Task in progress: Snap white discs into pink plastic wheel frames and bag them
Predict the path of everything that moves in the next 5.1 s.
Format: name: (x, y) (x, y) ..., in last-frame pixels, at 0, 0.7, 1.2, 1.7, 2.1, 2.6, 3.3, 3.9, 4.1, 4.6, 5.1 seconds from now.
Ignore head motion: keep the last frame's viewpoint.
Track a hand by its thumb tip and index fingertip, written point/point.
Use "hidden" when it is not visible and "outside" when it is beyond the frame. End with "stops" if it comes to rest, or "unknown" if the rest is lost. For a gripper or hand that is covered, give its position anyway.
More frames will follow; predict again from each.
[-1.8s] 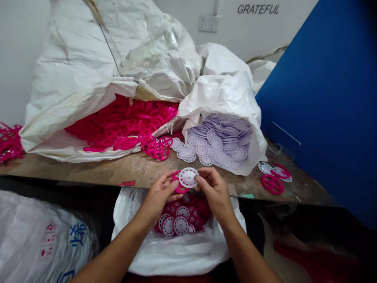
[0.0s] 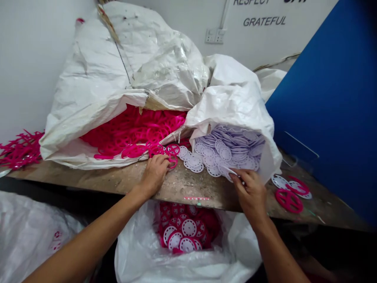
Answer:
pink wheel frame: (168, 162) (194, 193) (194, 204) hidden hidden hidden hidden hidden hidden hidden hidden
white perforated disc: (229, 171) (195, 202) (194, 209) hidden hidden hidden hidden hidden hidden hidden hidden
pink wheel frame: hidden hidden hidden (160, 160) (162, 165) (192, 196) (196, 203) hidden hidden hidden hidden
white perforated disc: hidden hidden hidden (232, 175) (221, 181) (194, 201) (197, 208) hidden hidden hidden hidden
pink wheel frame: hidden hidden hidden hidden hidden (159, 158) (159, 158) (154, 155) (157, 154) (196, 197) (194, 197)
white perforated disc: hidden hidden hidden hidden hidden hidden hidden (226, 170) (230, 171) (206, 191) (192, 205)
left hand: (170, 167)/(173, 168) (191, 196)/(195, 188) (194, 217)/(194, 202) (161, 161)/(163, 149) (163, 166)/(164, 163) (191, 197)/(194, 191) (195, 212)/(195, 203) (154, 158)/(151, 151) (155, 160)/(154, 154) (193, 206)/(192, 182) (190, 199)/(194, 192)
right hand: (231, 174)/(229, 168) (202, 192)/(195, 187) (203, 210)/(199, 194) (230, 181)/(231, 173) (232, 188)/(226, 180) (210, 209)/(197, 200) (201, 214)/(199, 200) (222, 171)/(223, 164) (229, 172)/(228, 169) (208, 189)/(206, 189) (201, 198)/(194, 193)

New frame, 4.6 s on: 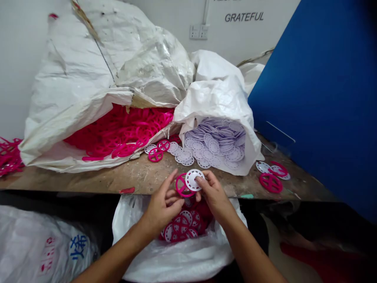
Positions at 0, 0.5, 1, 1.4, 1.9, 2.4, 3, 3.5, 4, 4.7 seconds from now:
pink wheel frame: (184, 186) (182, 186) (182, 196) hidden hidden hidden hidden hidden hidden hidden
white perforated disc: (195, 180) (182, 194) (182, 201) hidden hidden hidden hidden hidden hidden hidden
pink wheel frame: (155, 156) (155, 156) (155, 156) (152, 154) (161, 164) (178, 182) (182, 186) (182, 205) hidden hidden
white perforated disc: hidden hidden hidden hidden (210, 155) (188, 176) (183, 191) (184, 206) hidden hidden
pink wheel frame: (163, 145) (163, 145) (163, 145) (163, 145) (163, 145) (163, 145) (163, 145) (163, 145) (162, 145) (183, 180)
white perforated disc: hidden hidden hidden hidden hidden hidden hidden hidden (218, 162) (183, 188)
left hand: (182, 195)/(181, 174) (179, 189)/(183, 182) (183, 205)/(184, 196) (151, 161)/(154, 159) (158, 166)/(159, 167) (172, 182)/(172, 178) (179, 193)/(181, 183) (178, 205)/(182, 194) (164, 151)/(164, 151) (181, 182)/(184, 178)
right hand: (196, 178)/(195, 179) (190, 187)/(183, 184) (187, 205)/(185, 194) (205, 154)/(208, 152) (206, 156)/(208, 149) (196, 174)/(196, 171) (190, 185)/(187, 185) (199, 185)/(197, 178) (218, 163)/(217, 160) (190, 181)/(184, 178)

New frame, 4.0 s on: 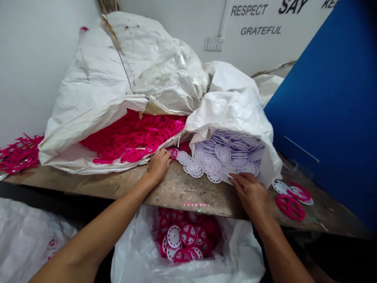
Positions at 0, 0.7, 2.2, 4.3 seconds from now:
pink wheel frame: (172, 153) (195, 196) hidden hidden
white perforated disc: (231, 178) (194, 205) hidden hidden
pink wheel frame: hidden hidden (128, 181) (118, 191)
left hand: (173, 160)/(174, 159) (192, 198)/(195, 193) (171, 179)/(173, 178) (119, 197)/(124, 191)
right hand: (231, 178)/(229, 175) (202, 197)/(195, 193) (215, 172)/(217, 165) (226, 177)/(223, 175)

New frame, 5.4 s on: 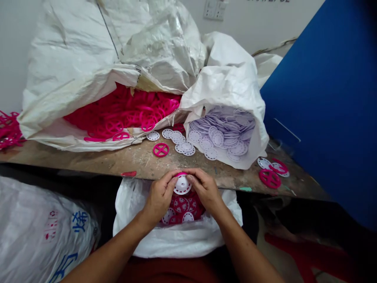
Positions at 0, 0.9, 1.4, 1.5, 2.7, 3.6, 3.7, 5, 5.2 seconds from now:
pink wheel frame: (161, 149) (159, 150) (166, 158) (168, 164) (182, 179) hidden hidden hidden hidden
white perforated disc: hidden (188, 148) (191, 155) (188, 158) (182, 183) hidden hidden hidden hidden
pink wheel frame: (121, 137) (121, 137) (121, 137) (121, 137) (121, 137) (122, 134) (122, 134) (186, 172) (184, 176)
left hand: (178, 177)/(183, 173) (159, 149)/(160, 142) (165, 159)/(162, 152) (170, 165)/(167, 156) (182, 185)/(182, 180) (123, 140)/(123, 130) (122, 140)/(121, 129) (181, 176)/(186, 170) (185, 184)/(185, 174)
right hand: (189, 176)/(183, 173) (187, 144)/(189, 139) (193, 154)/(196, 154) (194, 158)/(196, 156) (186, 187)/(186, 179) (208, 151)/(207, 147) (213, 150)/(211, 148) (194, 172)/(188, 171) (192, 177)/(190, 171)

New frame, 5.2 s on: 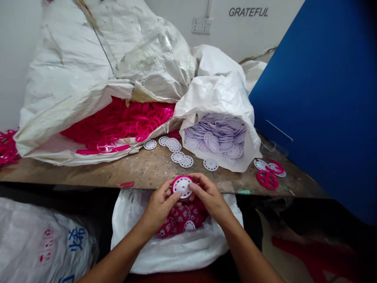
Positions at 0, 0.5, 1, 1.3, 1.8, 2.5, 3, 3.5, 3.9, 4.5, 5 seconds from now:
pink wheel frame: (182, 184) (182, 202) hidden hidden hidden hidden hidden hidden hidden hidden hidden
white perforated disc: (183, 188) (182, 204) hidden hidden hidden hidden hidden hidden hidden hidden hidden
pink wheel frame: (121, 148) (121, 148) (119, 146) (154, 168) (180, 175) (180, 186) hidden hidden hidden hidden hidden
white perforated disc: (210, 164) (210, 164) (214, 166) (191, 169) (182, 179) (180, 191) hidden hidden hidden hidden hidden
pink wheel frame: hidden hidden hidden hidden hidden hidden hidden (155, 151) (175, 177) (177, 182) (171, 196)
white perforated disc: (186, 161) (186, 161) (186, 161) (186, 161) (186, 161) (186, 161) (186, 163) (192, 161) (177, 185) (177, 192) (173, 200)
left hand: (183, 192)/(183, 181) (168, 194)/(173, 183) (122, 150)/(125, 150) (147, 180)/(157, 176) (177, 181)/(177, 170) (180, 194)/(180, 185) (140, 154)/(144, 150) (151, 153)/(153, 153) (174, 180)/(177, 174) (176, 183)/(178, 181) (173, 202)/(176, 194)
right hand: (190, 184)/(187, 179) (202, 175)/(201, 169) (212, 165)/(214, 157) (192, 169)/(194, 168) (186, 181)/(185, 168) (184, 195)/(183, 183) (185, 168)/(185, 160) (196, 160)/(195, 159) (185, 179)/(179, 176) (183, 181)/(179, 182) (178, 193)/(175, 184)

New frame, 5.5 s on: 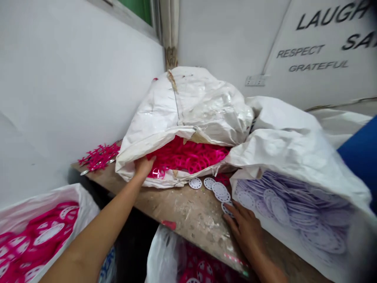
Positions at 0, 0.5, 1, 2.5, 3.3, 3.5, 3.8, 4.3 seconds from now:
pink wheel frame: hidden hidden hidden (197, 210) (229, 258) (231, 252) (240, 261) outside
white perforated disc: (229, 208) (228, 207) (232, 213) (245, 238) (242, 256) (235, 264) (243, 274) outside
right hand: (226, 214)/(224, 205) (228, 212)/(223, 206) (232, 219)/(228, 202) (253, 241)/(246, 225) (250, 266)/(246, 244) (247, 267)/(237, 247) (254, 264)/(243, 251) (264, 270)/(253, 252)

